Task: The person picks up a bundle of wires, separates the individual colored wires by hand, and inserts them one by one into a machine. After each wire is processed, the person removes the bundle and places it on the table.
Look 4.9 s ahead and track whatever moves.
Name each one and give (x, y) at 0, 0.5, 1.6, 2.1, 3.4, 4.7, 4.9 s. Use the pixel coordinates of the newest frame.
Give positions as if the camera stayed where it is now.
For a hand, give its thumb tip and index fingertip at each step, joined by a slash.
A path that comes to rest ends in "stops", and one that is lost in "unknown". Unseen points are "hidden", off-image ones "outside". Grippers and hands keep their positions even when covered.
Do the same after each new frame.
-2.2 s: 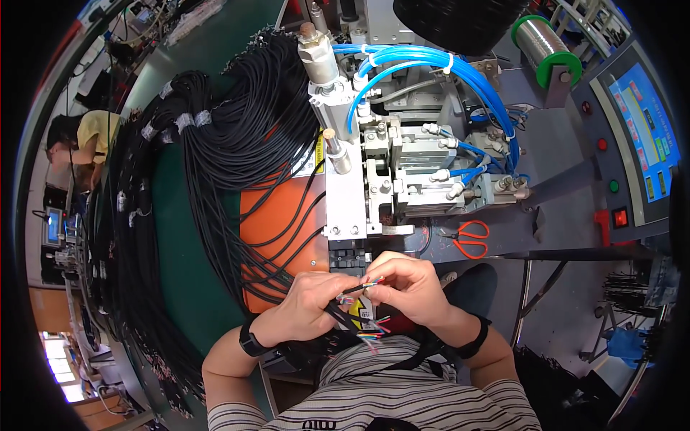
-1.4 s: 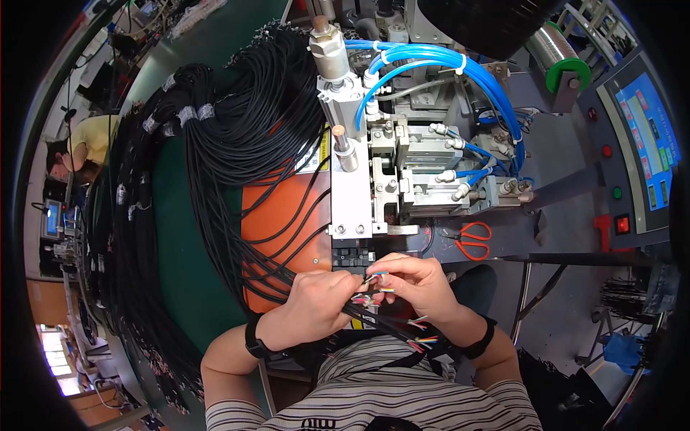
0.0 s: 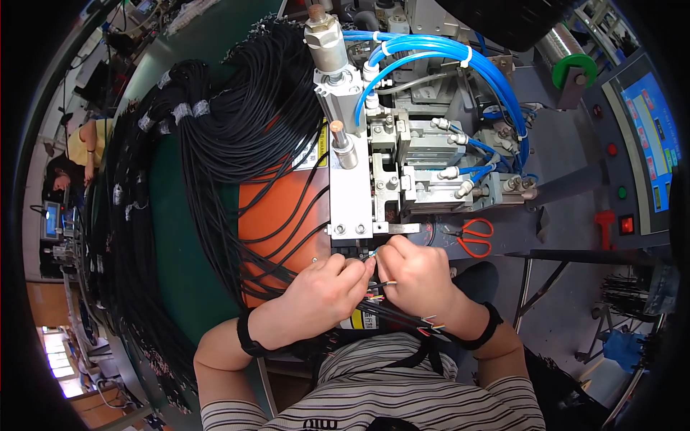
bunch of black cables with colored wire ends: (364, 305) (343, 296) (360, 314) (355, 308) (361, 307) (347, 296) (332, 289)
left hand: (349, 290)/(372, 260) (328, 282)/(346, 256) (357, 291)/(366, 273) (364, 290)/(357, 284) (360, 293)/(359, 281) (336, 284)/(354, 258) (316, 277)/(328, 253)
right hand: (382, 261)/(384, 258) (379, 261)/(382, 255) (375, 280)/(368, 263) (383, 273)/(370, 263) (380, 271)/(383, 266) (379, 257)/(383, 251) (377, 266)/(381, 253)

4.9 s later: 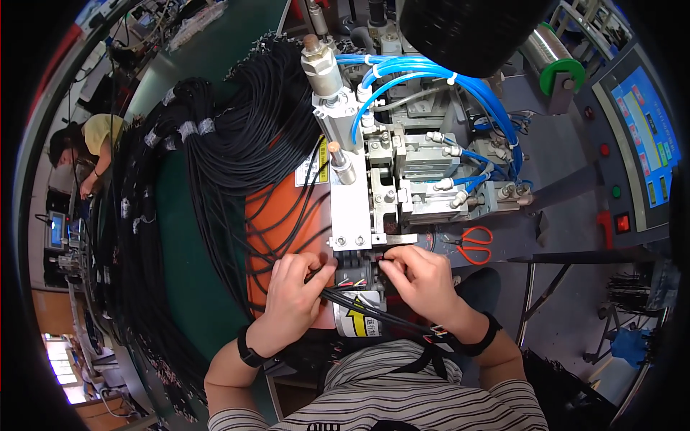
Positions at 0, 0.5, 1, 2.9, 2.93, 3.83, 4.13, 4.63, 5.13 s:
bunch of black cables with colored wire ends: (336, 298) (346, 319) (364, 317) (364, 322) (364, 322) (363, 317) (367, 316) stops
left hand: (320, 287)/(331, 264) (353, 293)/(354, 280) (367, 295)/(374, 279) (364, 304)/(370, 292) (363, 304)/(371, 291) (352, 296)/(367, 269) (357, 296)/(371, 268) unknown
right hand: (379, 275)/(382, 262) (373, 283)/(369, 265) (378, 284)/(369, 266) (381, 282)/(380, 280) (380, 282)/(381, 280) (382, 272)/(384, 267) stops

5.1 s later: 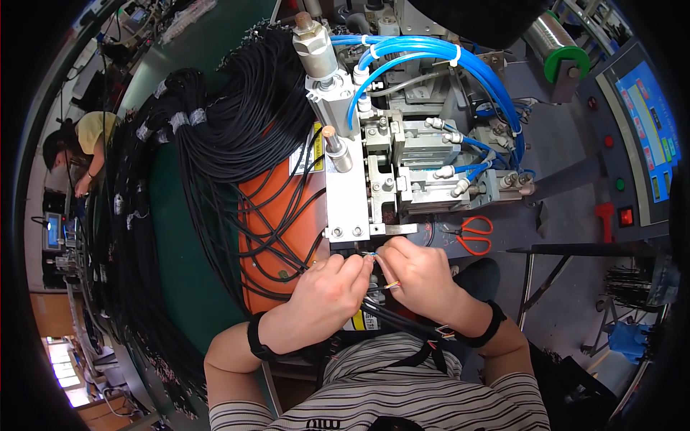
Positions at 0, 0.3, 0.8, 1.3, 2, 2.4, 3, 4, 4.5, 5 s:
bunch of black cables with colored wire ends: (367, 306) (362, 299) (332, 303) (342, 303) (361, 309) (357, 309) (355, 307) (361, 315) (356, 307) (352, 304)
left hand: (355, 287)/(367, 258) (349, 283)/(365, 255) (335, 283)/(339, 263) (362, 280)/(365, 271) (364, 285)/(360, 282) (361, 285)/(358, 283) (364, 283)/(355, 285) (365, 299)/(356, 296) (347, 287)/(361, 258) (343, 287)/(360, 257)
right hand: (381, 263)/(383, 258) (382, 257)/(383, 251) (367, 275)/(362, 266) (379, 274)/(365, 263) (371, 273)/(367, 261) (379, 277)/(366, 265) (381, 274)/(366, 264) (376, 275)/(375, 276) (381, 265)/(385, 262) (381, 263)/(382, 262)

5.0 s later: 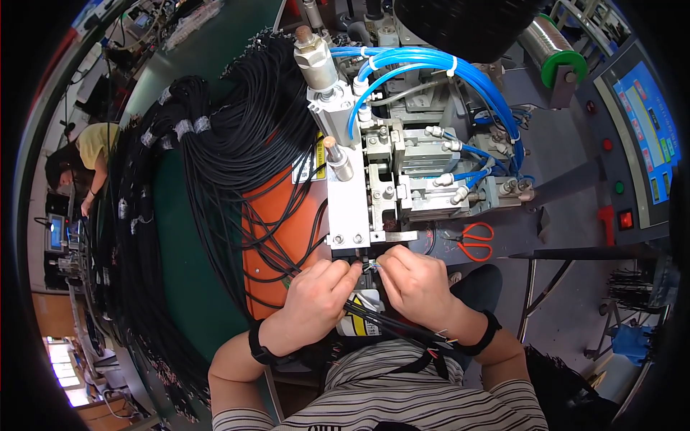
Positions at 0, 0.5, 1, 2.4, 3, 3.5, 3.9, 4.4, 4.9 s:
bunch of black cables with colored wire ends: (354, 309) (363, 310) (357, 303) (340, 317) (349, 313) (348, 313) (351, 317) (344, 311) (353, 311)
left hand: (345, 293)/(361, 263) (351, 292)/(369, 263) (346, 289)/(364, 262) (366, 293)/(367, 280) (365, 288)/(362, 286) (367, 294)/(361, 297) (367, 299)/(358, 301) (362, 302)/(353, 302) (350, 291)/(361, 265)
right hand: (383, 269)/(384, 267) (382, 266)/(385, 261) (384, 264)/(385, 259) (385, 283)/(373, 271) (380, 283)/(367, 270) (382, 278)/(374, 272) (382, 280)/(374, 275) (383, 283)/(374, 281) (384, 270)/(390, 269)

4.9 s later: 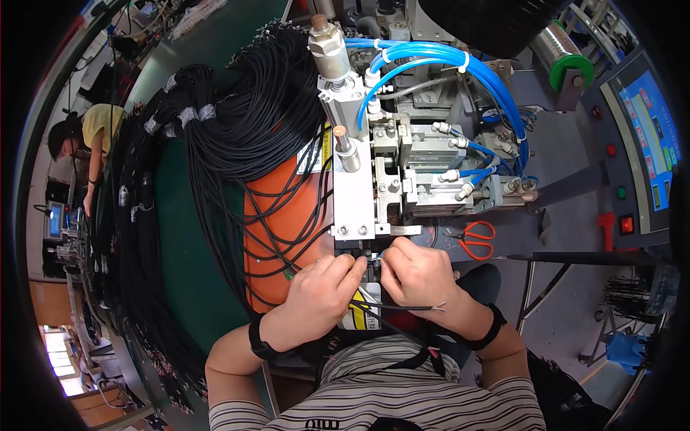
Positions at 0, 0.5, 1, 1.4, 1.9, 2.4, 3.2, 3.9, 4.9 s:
bunch of black cables with colored wire ends: (354, 304) (354, 306) (360, 298) (365, 299) (360, 297) (320, 298) (344, 302) (356, 299) (360, 298)
left hand: (351, 284)/(363, 257) (344, 291)/(374, 265) (352, 285)/(369, 256) (354, 285)/(372, 256) (352, 285)/(370, 259) (315, 273)/(329, 248) (363, 294)/(366, 278) (370, 286)/(370, 276) (365, 286)/(367, 264)
right hand: (385, 264)/(392, 263) (385, 265)/(388, 263) (386, 262)/(389, 260) (385, 259)/(386, 253) (384, 259)/(385, 253) (386, 257)/(391, 252) (392, 269)/(383, 261) (377, 285)/(374, 260) (386, 273)/(379, 265)

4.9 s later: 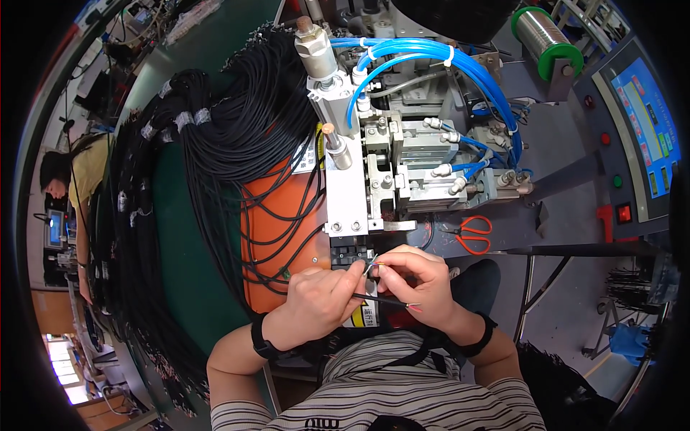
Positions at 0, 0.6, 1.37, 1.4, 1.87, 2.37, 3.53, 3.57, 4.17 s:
left hand: (362, 284)/(363, 261) (355, 282)/(362, 258) (363, 284)/(366, 268) (362, 283)/(366, 269) (366, 286)/(361, 278) (364, 292)/(361, 284) (351, 299)/(362, 290) (352, 299)/(362, 289) (351, 275)/(361, 253)
right hand: (382, 269)/(375, 262) (379, 270)/(375, 261) (380, 269)/(374, 260) (380, 270)/(374, 261) (380, 276)/(375, 268) (381, 278)/(369, 271) (379, 285)/(373, 284) (379, 285)/(375, 284) (381, 259)/(386, 258)

